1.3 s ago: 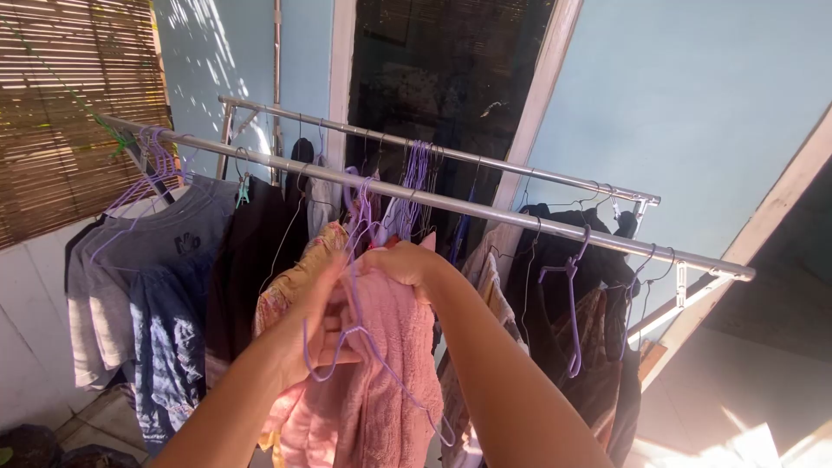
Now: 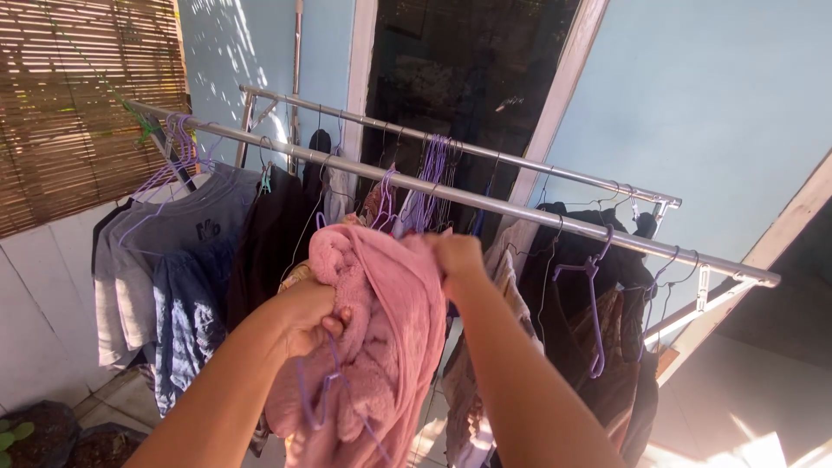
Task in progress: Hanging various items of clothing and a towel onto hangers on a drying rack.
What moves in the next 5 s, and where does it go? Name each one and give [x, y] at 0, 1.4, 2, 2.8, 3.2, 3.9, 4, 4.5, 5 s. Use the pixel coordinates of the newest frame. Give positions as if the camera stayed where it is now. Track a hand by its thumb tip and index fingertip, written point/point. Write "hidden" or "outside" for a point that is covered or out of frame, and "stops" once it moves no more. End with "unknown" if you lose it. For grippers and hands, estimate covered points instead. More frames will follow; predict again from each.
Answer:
pink towel: [370, 331] [380, 383] [366, 348] [364, 410] [392, 399] [368, 362] [369, 364] [382, 344] [394, 345]
purple wire hanger: [331, 383] [380, 337] [316, 321] [372, 270] [317, 230] [482, 224] [479, 218] [403, 166] [419, 186]
left hand: [347, 295]/[364, 287] [376, 250]/[381, 221] [325, 244]/[344, 227] [310, 214]/[297, 185] [379, 336]/[363, 330] [188, 214]/[183, 242] [204, 229]/[173, 241] [418, 281]/[375, 288] [431, 227]/[447, 235]
right hand: [422, 233]/[419, 238] [381, 299]/[379, 287] [388, 241]/[386, 255] [328, 238]/[340, 255] [297, 202]/[323, 225] [459, 205]/[501, 223] [451, 183]/[493, 208] [379, 126]/[406, 160] [396, 151]/[424, 183]

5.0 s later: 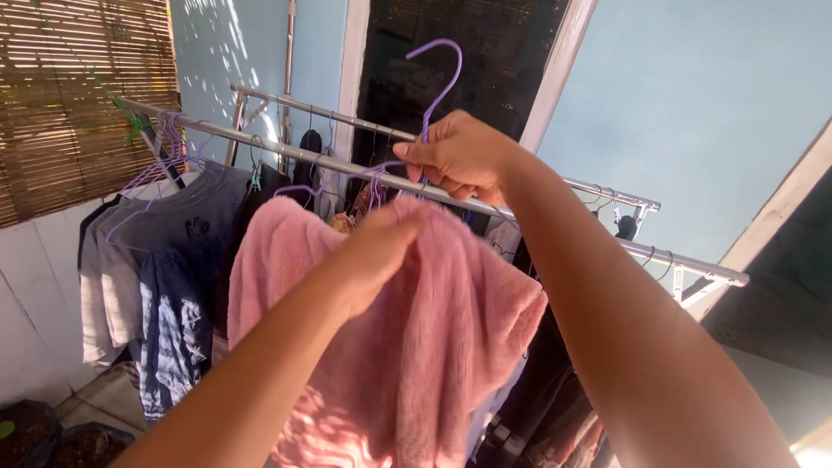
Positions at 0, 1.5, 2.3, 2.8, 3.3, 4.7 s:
pink towel: [390, 331] [433, 370] [469, 378] [498, 387] [462, 341] [426, 350]
purple wire hanger: [416, 182] [458, 207] [526, 240] [523, 265] [464, 262] [462, 255]
left hand: [426, 222]/[441, 230] [510, 301]/[517, 283] [390, 265]/[372, 251] [536, 358]/[503, 341] [444, 326]/[434, 330] [399, 302]/[405, 292]
right hand: [395, 149]/[420, 179] [450, 172]/[468, 205] [514, 203]/[529, 228] [508, 212]/[512, 220] [475, 236]/[469, 237] [451, 292]/[452, 300]

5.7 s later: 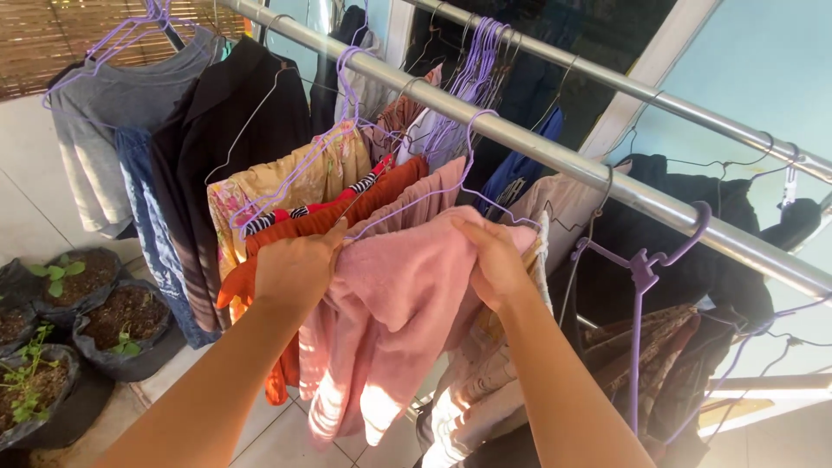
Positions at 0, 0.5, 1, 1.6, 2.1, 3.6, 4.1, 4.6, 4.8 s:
pink towel: [397, 306] [391, 330] [400, 317] [402, 312] [399, 310] [379, 322] [388, 314] [385, 313] [382, 306]
purple wire hanger: [449, 195] [444, 193] [444, 191] [423, 195] [423, 195] [423, 195] [430, 194] [433, 186] [433, 185]
left hand: [337, 246]/[342, 224] [325, 240]/[336, 221] [331, 239]/[336, 228] [399, 301]/[372, 299] [346, 249]/[348, 253] [344, 268]/[289, 263] [331, 265]/[318, 250] [328, 260]/[318, 255] [315, 257]/[306, 251]
right hand: [456, 224]/[445, 224] [407, 333]/[413, 355] [487, 243]/[500, 254] [435, 263]/[436, 251] [476, 248]/[485, 244] [430, 275]/[431, 266] [479, 248]/[495, 246] [480, 253]/[491, 223] [465, 256]/[490, 215]

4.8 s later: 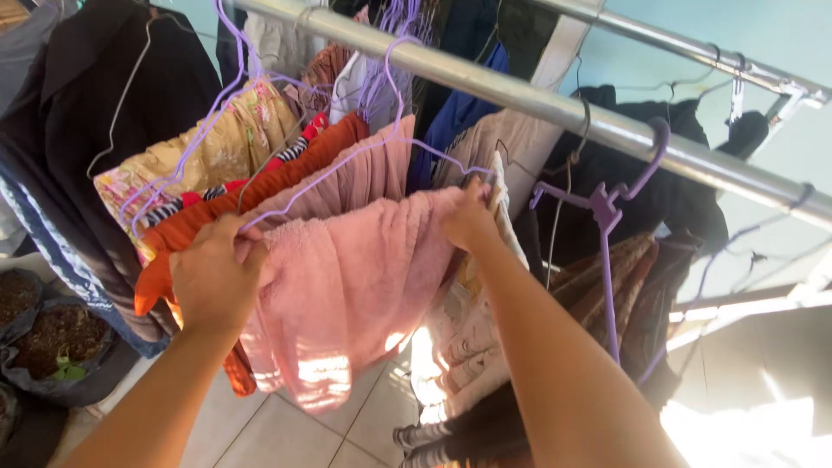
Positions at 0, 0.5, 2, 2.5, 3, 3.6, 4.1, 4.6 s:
pink towel: [351, 286] outside stops
purple wire hanger: [386, 146] [434, 129] stops
black drawstring shorts: hidden hidden outside outside outside [340, 455] [287, 325] [224, 270]
left hand: [263, 246]/[251, 240] [318, 421]/[315, 330] outside outside unknown
right hand: [432, 220]/[453, 172] [414, 399]/[425, 336] outside outside outside [427, 408]/[448, 332] [328, 218]/[346, 178] [372, 72]/[374, 72]

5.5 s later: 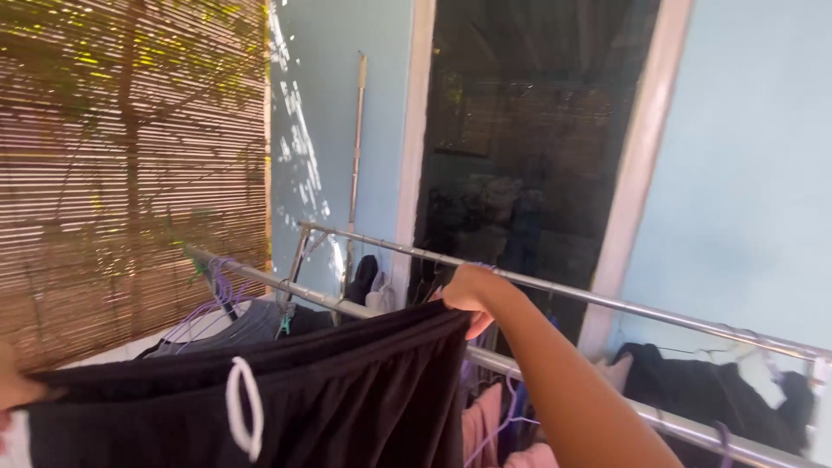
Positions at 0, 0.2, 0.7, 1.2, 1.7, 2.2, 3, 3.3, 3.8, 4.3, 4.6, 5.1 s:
black drawstring shorts: [286, 409] [291, 399] [279, 431] [173, 396] [356, 290] [411, 339] [406, 347] [405, 344] [403, 348] [401, 286] [370, 306] [283, 377]
dark wire hanger: hidden hidden hidden hidden hidden [505, 333] [520, 320] [532, 326] [523, 317] [513, 269] [432, 224] [362, 231]
left hand: [33, 347]/[40, 351] [115, 326]/[131, 328] [126, 335]/[127, 314] [248, 294]/[243, 300] [399, 209]/[389, 220] [433, 312]/[414, 308] [425, 317]/[403, 315] [425, 318]/[401, 315] [423, 318]/[398, 314] [419, 239]/[410, 246] [388, 219]/[383, 228] [230, 273]/[245, 252]
right hand: [449, 302]/[430, 302] [441, 291]/[421, 294] [385, 305]/[381, 309] [225, 251]/[227, 248] [493, 265]/[492, 272] [499, 324]/[503, 332] [517, 292]/[514, 297] [523, 301]/[519, 304] [513, 279]/[517, 288] [512, 253]/[513, 268] [422, 198]/[427, 225] [315, 223]/[349, 242]

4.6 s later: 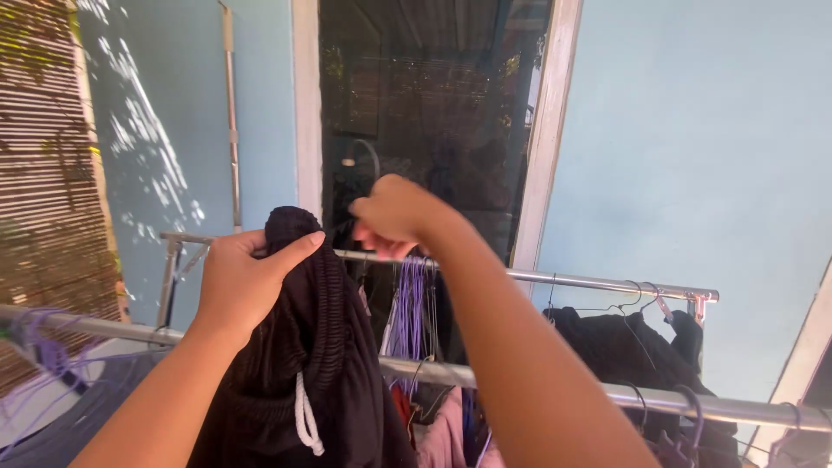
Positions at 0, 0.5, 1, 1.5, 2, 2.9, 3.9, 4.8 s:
black drawstring shorts: [306, 377] outside outside outside outside outside outside outside
dark wire hanger: [374, 241] [296, 285] [461, 399] [695, 408] outside outside hidden outside
left hand: [313, 243]/[303, 254] outside/[39, 353] outside outside outside outside outside outside
right hand: [355, 206]/[367, 242] [199, 288]/[271, 306] [364, 312]/[385, 338] [622, 358]/[632, 380] outside outside unknown

